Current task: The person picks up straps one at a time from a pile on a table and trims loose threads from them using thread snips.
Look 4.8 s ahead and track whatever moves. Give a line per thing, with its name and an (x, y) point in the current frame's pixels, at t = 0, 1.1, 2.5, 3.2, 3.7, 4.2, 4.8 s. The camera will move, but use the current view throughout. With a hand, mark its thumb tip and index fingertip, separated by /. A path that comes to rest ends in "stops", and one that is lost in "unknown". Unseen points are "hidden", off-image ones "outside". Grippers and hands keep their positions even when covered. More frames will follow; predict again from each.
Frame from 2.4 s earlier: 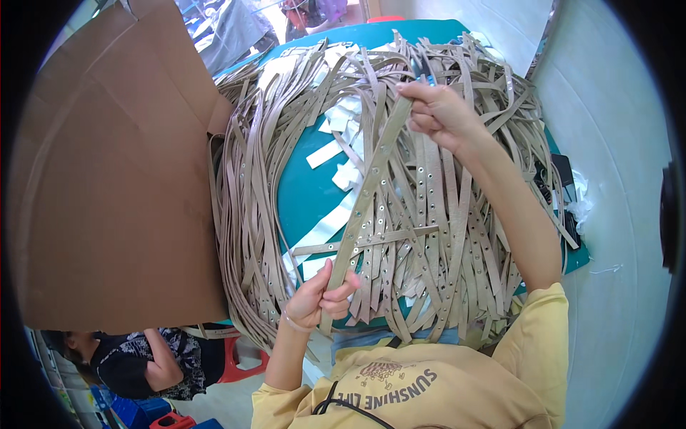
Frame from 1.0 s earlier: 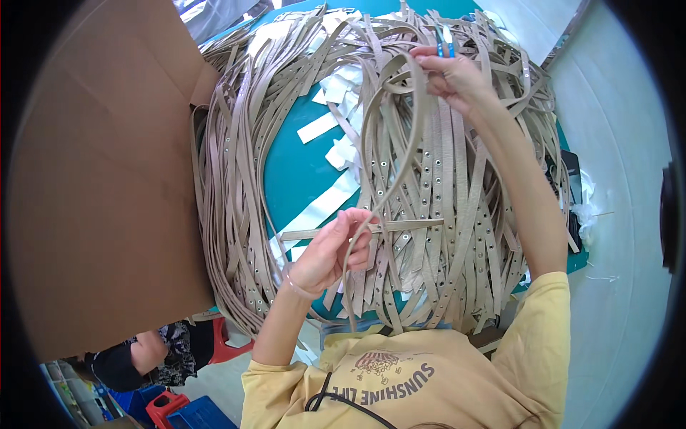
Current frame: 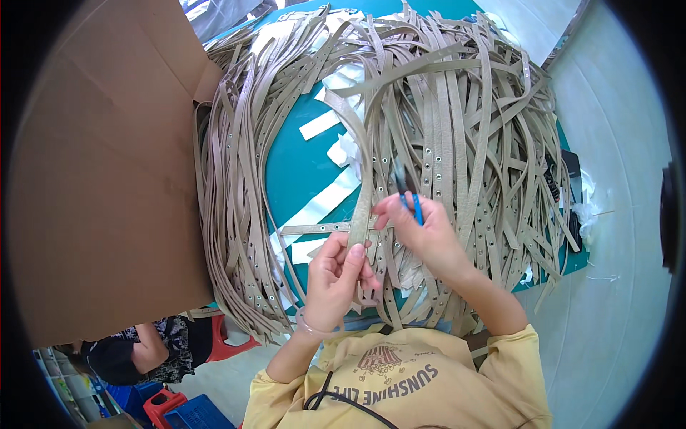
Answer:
blue-handled thread snips: (407, 193) (412, 221) (457, 87) (440, 148) (337, 121) (367, 59) (325, 82)
beige strap with eyelets: (366, 177) (358, 171) (417, 142) (372, 104) hidden hidden hidden
left hand: (361, 247)/(368, 249) (357, 255)/(377, 256) (338, 242)/(372, 245) (323, 197)/(327, 188) (440, 191)/(404, 170) (271, 164)/(262, 163) (339, 266)/(348, 281)
right hand: (390, 201)/(379, 210) (379, 220)/(387, 217) (425, 86)/(427, 107) (428, 138)/(423, 162) (348, 123)/(341, 122) (352, 61)/(349, 65) (302, 90)/(292, 102)

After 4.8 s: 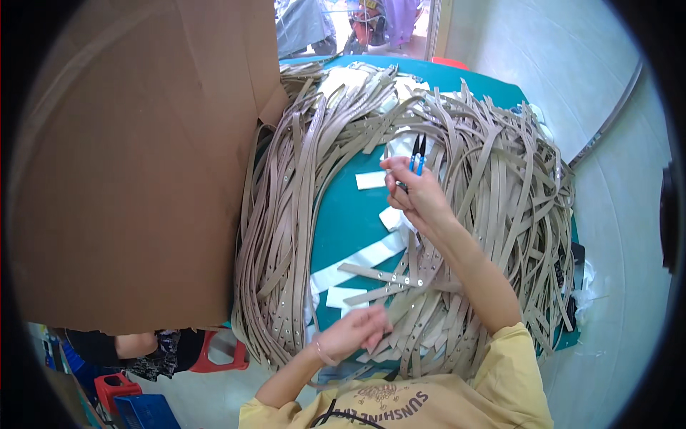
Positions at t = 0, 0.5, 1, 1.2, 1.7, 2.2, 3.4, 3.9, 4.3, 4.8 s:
blue-handled thread snips: (417, 157) (419, 230) (418, 231) (403, 257) (416, 259) (419, 256) (454, 97) (458, 131) (406, 181) (450, 150)
beige strap with eyelets: (413, 252) (376, 287) (405, 301) (406, 338) (420, 336) (414, 341) (390, 233) (360, 208) (396, 223) (431, 191)
left hand: (386, 317)/(389, 331) (364, 311)/(372, 319) (390, 314)/(400, 322) (366, 259)/(377, 249) (349, 231)/(370, 226) (350, 233)/(355, 213) (361, 282)/(393, 302) (347, 258)/(367, 267) (368, 246)/(371, 260) (407, 242)/(406, 261)
right hand: (396, 158)/(383, 164) (420, 216)/(394, 217) (401, 231)/(378, 236) (389, 264)/(385, 279) (400, 265)/(389, 282) (397, 268)/(389, 273) (428, 108)/(430, 115) (442, 124)/(434, 138) (386, 201)/(384, 203) (429, 160)/(419, 151)

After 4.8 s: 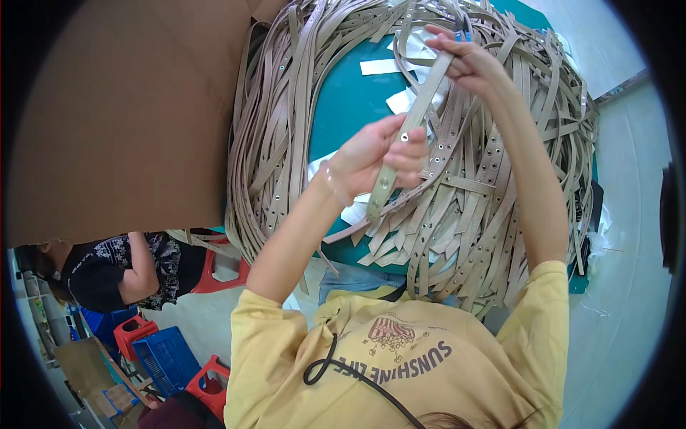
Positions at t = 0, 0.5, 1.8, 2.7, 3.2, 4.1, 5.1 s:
blue-handled thread snips: (463, 30) (493, 32) (444, 116) (445, 106) (408, 103) (420, 106) (434, 105)
beige strap with eyelets: (442, 64) (470, 66) (491, 80) (297, 98) hidden hidden hidden
beige strap with eyelets: hidden hidden hidden (442, 64) (375, 59) (396, 96) (404, 108)
left hand: (413, 117)/(412, 136) (389, 185)/(392, 172) (431, 151)/(454, 145) (307, 121)/(298, 116) (363, 136)/(371, 145) (378, 215)/(382, 214) (390, 260)/(396, 259)
right hand: (438, 36)/(426, 29) (476, 40)/(473, 30) (447, 118)/(442, 109) (433, 103)/(421, 117) (377, 121)/(373, 126) (397, 117)/(388, 124) (407, 123)/(396, 127)

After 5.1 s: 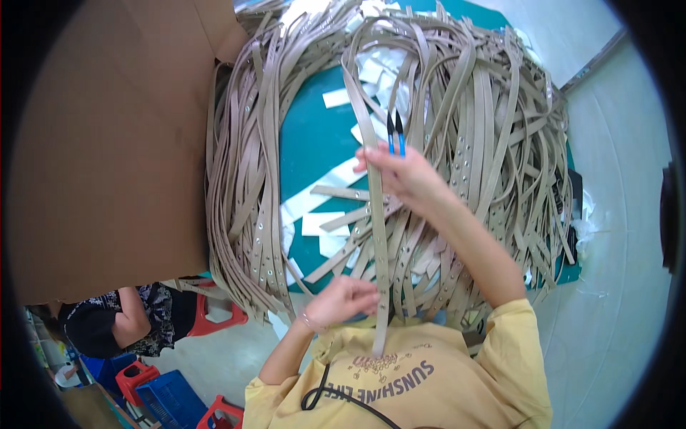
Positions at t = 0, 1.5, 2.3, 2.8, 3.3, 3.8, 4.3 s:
blue-handled thread snips: (396, 133) (448, 246) (461, 232) (494, 215) (496, 134) (485, 55) (355, 105)
beige strap with eyelets: (368, 139) (441, 269) (464, 263) (477, 196) (460, 44) (263, 136) (272, 139)
beige strap with eyelets: hidden hidden hidden hidden hidden (453, 80) (360, 169)
left hand: (372, 287)/(379, 284) (301, 142)/(307, 133) (283, 155)/(287, 144) (306, 176)/(304, 194) (354, 190)/(355, 194) (268, 145)/(256, 141) (384, 282)/(385, 289)
right hand: (370, 155)/(361, 160) (432, 256)/(423, 275) (445, 240)/(438, 257) (473, 214)/(474, 210) unknown

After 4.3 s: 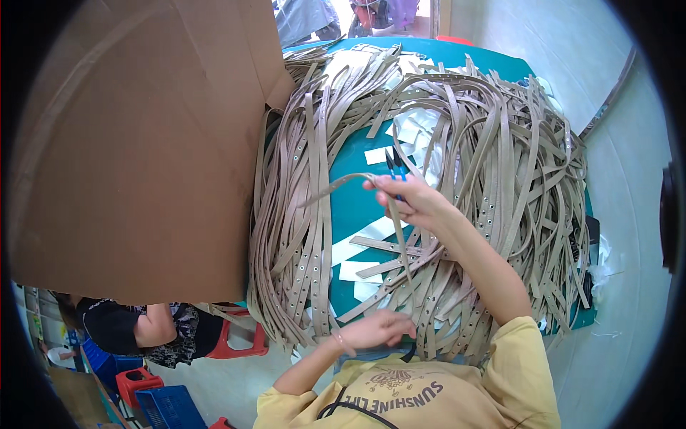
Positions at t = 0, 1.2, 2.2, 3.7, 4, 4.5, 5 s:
blue-handled thread snips: (396, 168) (456, 239) (471, 174) hidden hidden (451, 257) (453, 291)
beige strap with eyelets: (397, 225) (442, 247) (448, 249) (484, 175) (480, 176) (408, 162) (419, 150)
left hand: (409, 325)/(409, 331) (355, 221)/(357, 220) (428, 259)/(439, 256) (380, 267)/(388, 268) (377, 252)/(373, 264) (380, 213)/(395, 228) (413, 243)/(429, 248)
right hand: (380, 177)/(368, 187) (438, 247)/(434, 254) (454, 173)/(433, 191) unknown

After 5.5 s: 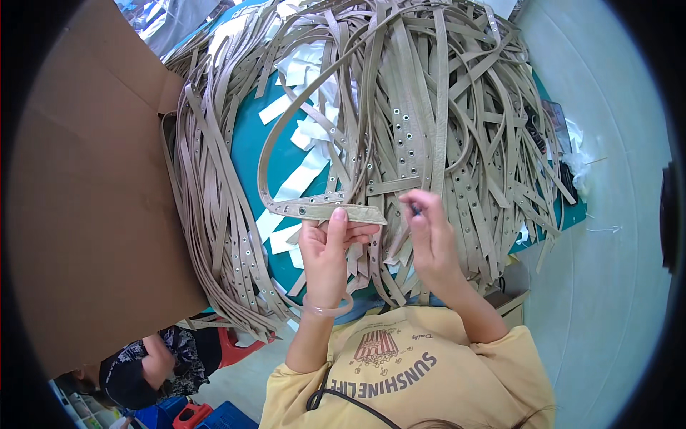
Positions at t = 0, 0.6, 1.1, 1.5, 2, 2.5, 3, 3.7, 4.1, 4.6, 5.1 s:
blue-handled thread snips: (415, 208) (397, 226) (396, 227) (394, 226) (392, 231) (392, 231) (410, 208) (410, 196) (380, 192) (367, 207) (307, 189)
beige strap with eyelets: (311, 91) (315, 93) (317, 93) (312, 97) (320, 100) (315, 99) (313, 93) (325, 100) (316, 94) (222, 164) (224, 115)
left hand: (339, 209)/(344, 205) (345, 221)/(345, 213) (348, 228)/(346, 218) (346, 222)/(342, 211) (349, 226)/(350, 219) (347, 229)/(349, 223) (356, 229)/(356, 222) (335, 219)/(354, 229) (329, 223)/(314, 243) (245, 187)/(233, 188) (263, 159)/(255, 167)
right hand: (409, 216)/(404, 199) (398, 235)/(402, 211) (396, 234)/(398, 213) (393, 232)/(394, 209) (388, 240)/(389, 216) (387, 241)/(386, 218) (382, 217)/(382, 223) (402, 200)/(384, 208) (374, 201)/(355, 198) (357, 204)/(355, 208) (284, 193)/(280, 209)

